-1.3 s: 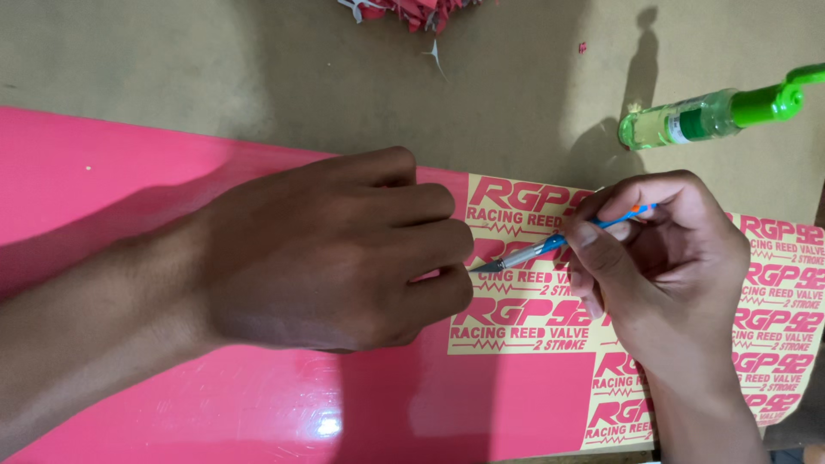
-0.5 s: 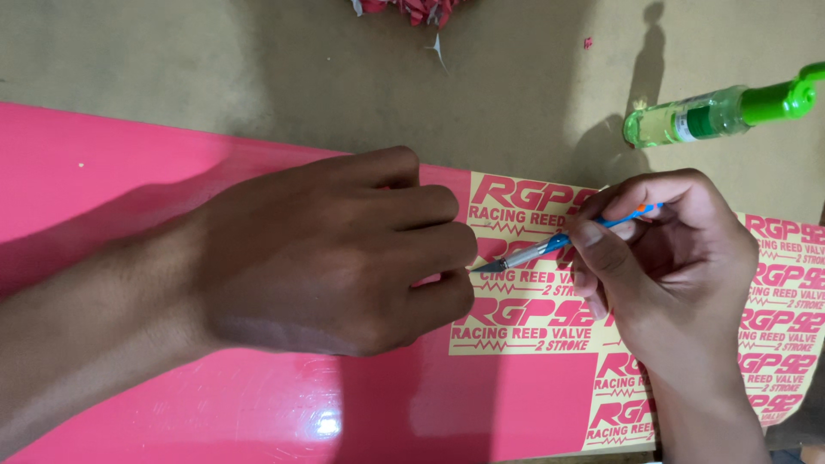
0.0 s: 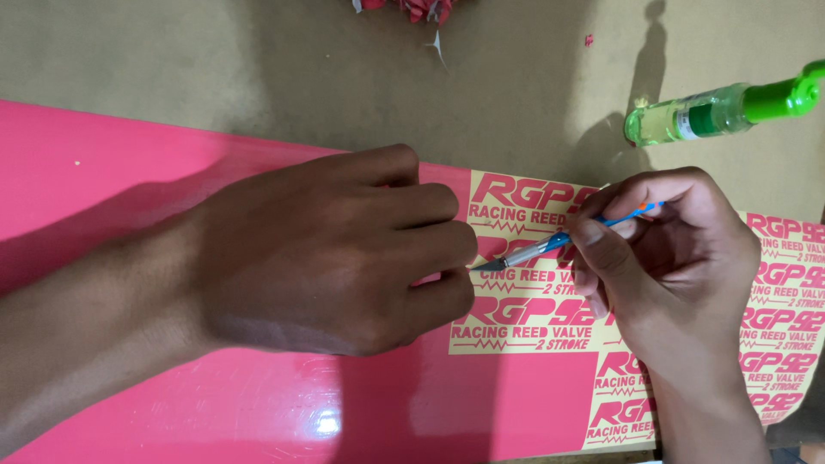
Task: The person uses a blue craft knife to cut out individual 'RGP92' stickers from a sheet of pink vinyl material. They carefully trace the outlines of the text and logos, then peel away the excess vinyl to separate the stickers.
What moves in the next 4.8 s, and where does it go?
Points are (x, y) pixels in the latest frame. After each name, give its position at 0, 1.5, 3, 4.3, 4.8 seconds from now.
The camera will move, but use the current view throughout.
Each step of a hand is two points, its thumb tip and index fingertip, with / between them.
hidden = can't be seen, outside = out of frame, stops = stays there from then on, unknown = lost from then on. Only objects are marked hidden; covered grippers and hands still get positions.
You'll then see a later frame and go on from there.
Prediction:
blue craft knife: (561, 240) (568, 241) (792, 318) (779, 305) (791, 309)
left hand: (462, 246)/(398, 284) (447, 259)/(396, 294) (705, 405)/(715, 368) (671, 398)/(702, 362) (691, 404)/(718, 373)
right hand: (575, 218)/(614, 220) (583, 219)/(624, 217) (801, 316)/outside (792, 281)/outside (802, 287)/outside

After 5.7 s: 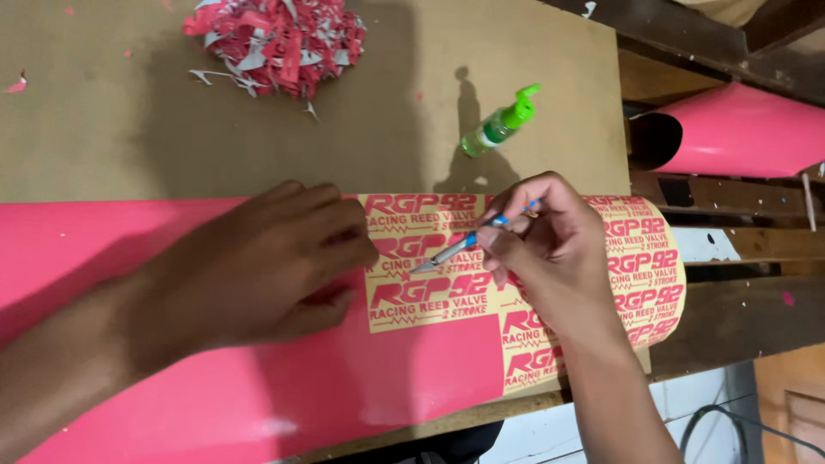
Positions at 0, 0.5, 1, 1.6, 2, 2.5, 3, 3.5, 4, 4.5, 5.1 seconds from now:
blue craft knife: (473, 238) (452, 232) (447, 230) stops
right hand: (479, 230)/(512, 221) (461, 222)/(489, 217) (454, 221)/(485, 217) stops

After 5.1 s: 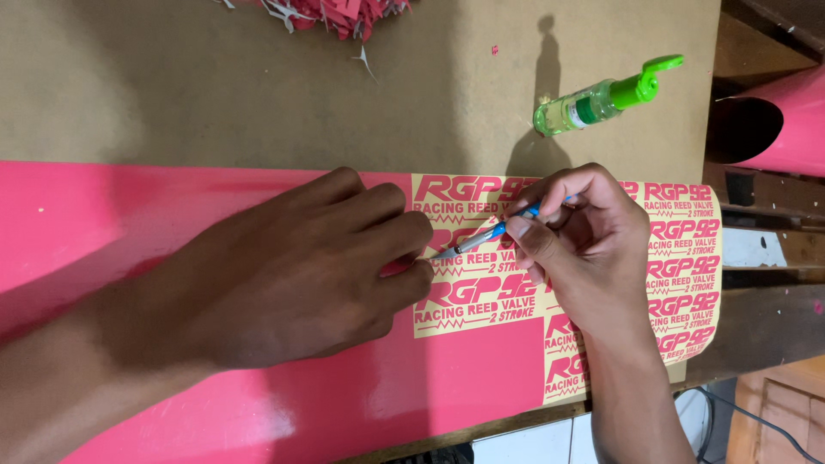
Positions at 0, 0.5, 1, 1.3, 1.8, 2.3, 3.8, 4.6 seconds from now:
blue craft knife: (501, 228) (528, 217) (663, 220) outside (769, 364) (798, 432) (678, 360) (716, 389)
left hand: (398, 280)/(392, 273) (410, 286)/(400, 273) (403, 302)/(404, 273) (405, 309)/(426, 283) (419, 322)/(456, 273) (324, 412)/(364, 321) (407, 376)/(418, 289) (600, 148)/(615, 86)
right hand: (508, 218)/(547, 215) (543, 203)/(576, 206) (674, 209)/(723, 214) outside (793, 382)/outside (818, 429)/(794, 427) (711, 366)/(688, 363) (721, 394)/(689, 363)

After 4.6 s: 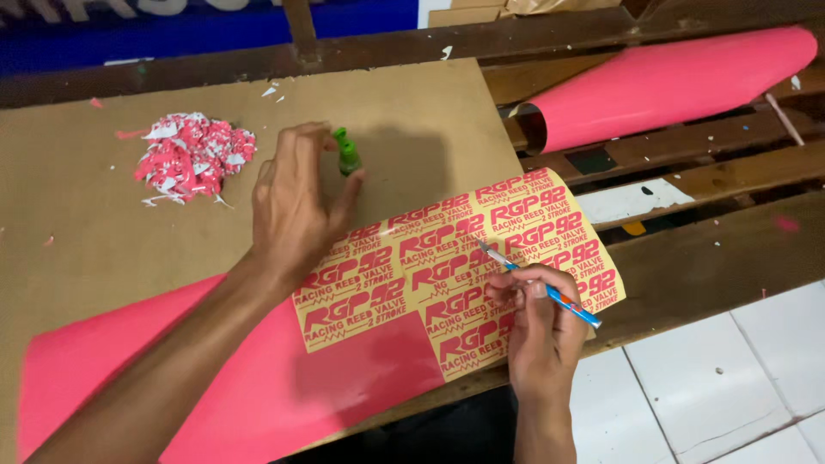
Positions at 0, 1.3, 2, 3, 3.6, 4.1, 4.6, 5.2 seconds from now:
blue craft knife: (539, 284) (456, 296) (444, 280) (449, 289) (451, 285) (442, 289) stops
small bottle with green flip cap: (347, 157) (323, 147) (318, 165) stops
left hand: (358, 172)/(332, 144) (341, 159)/(306, 115) (366, 442)/(318, 369) (453, 442)/(382, 356) (432, 425)/(351, 355) (475, 429)/(410, 346) (500, 427)/(431, 335) (491, 427)/(429, 342)
right hand: (535, 284)/(518, 275) (449, 311)/(427, 304) (436, 307)/(416, 294) (433, 316)/(422, 300) (434, 318)/(420, 294) (427, 314)/(413, 298) stops

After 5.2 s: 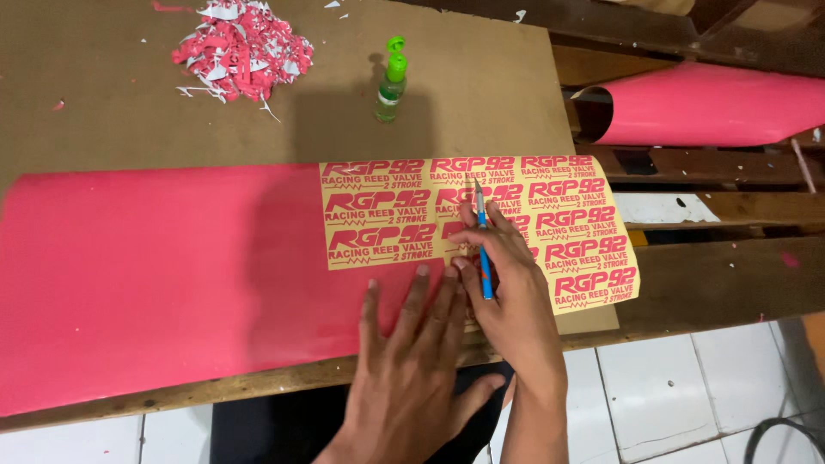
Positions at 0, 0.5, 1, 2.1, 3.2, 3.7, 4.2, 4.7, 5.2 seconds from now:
blue craft knife: (483, 240) (570, 254) (550, 210) (486, 197) (482, 200) (487, 199) (484, 200) (478, 204) (472, 208)
left hand: (506, 377)/(461, 286) (380, 363)/(364, 312) (387, 318)/(379, 292) (382, 312)/(386, 287) (373, 294)/(387, 287) (381, 311)/(391, 285) (383, 319)/(397, 281) (383, 309)/(393, 281) (391, 357)/(440, 276)
right hand: (459, 260)/(450, 244) (584, 275)/(556, 249) (521, 214)/(532, 216) (480, 219)/(478, 199) (465, 219)/(474, 202) (469, 216)/(479, 200) (462, 216)/(475, 203) (454, 221)/(469, 206) (449, 226)/(461, 212)

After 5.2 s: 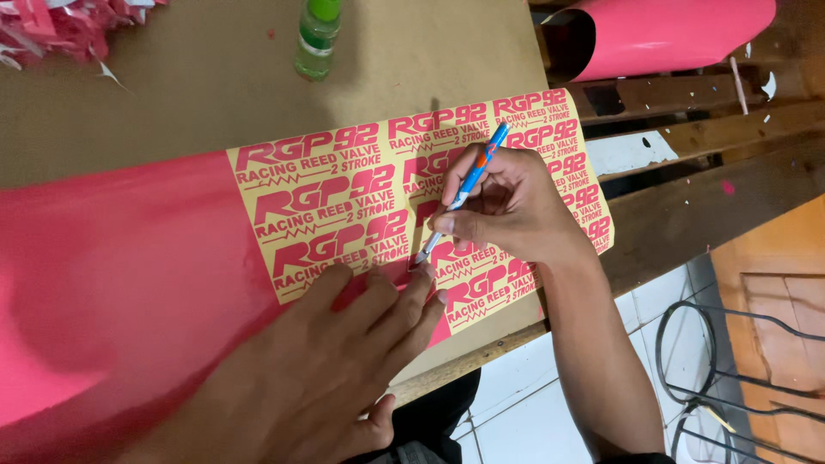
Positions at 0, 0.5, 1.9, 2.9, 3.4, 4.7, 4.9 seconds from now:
blue craft knife: (460, 197) (475, 183) (489, 180) (499, 231) (503, 230) (489, 217) (482, 230)
left hand: (391, 401)/(436, 295) (393, 396)/(428, 301) (400, 385)/(412, 312) (400, 380)/(389, 325) (395, 381)/(380, 319) (391, 369)/(374, 329) (390, 367)/(373, 330)
right hand: (432, 223)/(446, 205) (442, 210)/(462, 190) (459, 196)/(478, 183) (466, 247)/(486, 236) (473, 248)/(488, 233) (461, 219)/(477, 221) (455, 239)/(472, 234)

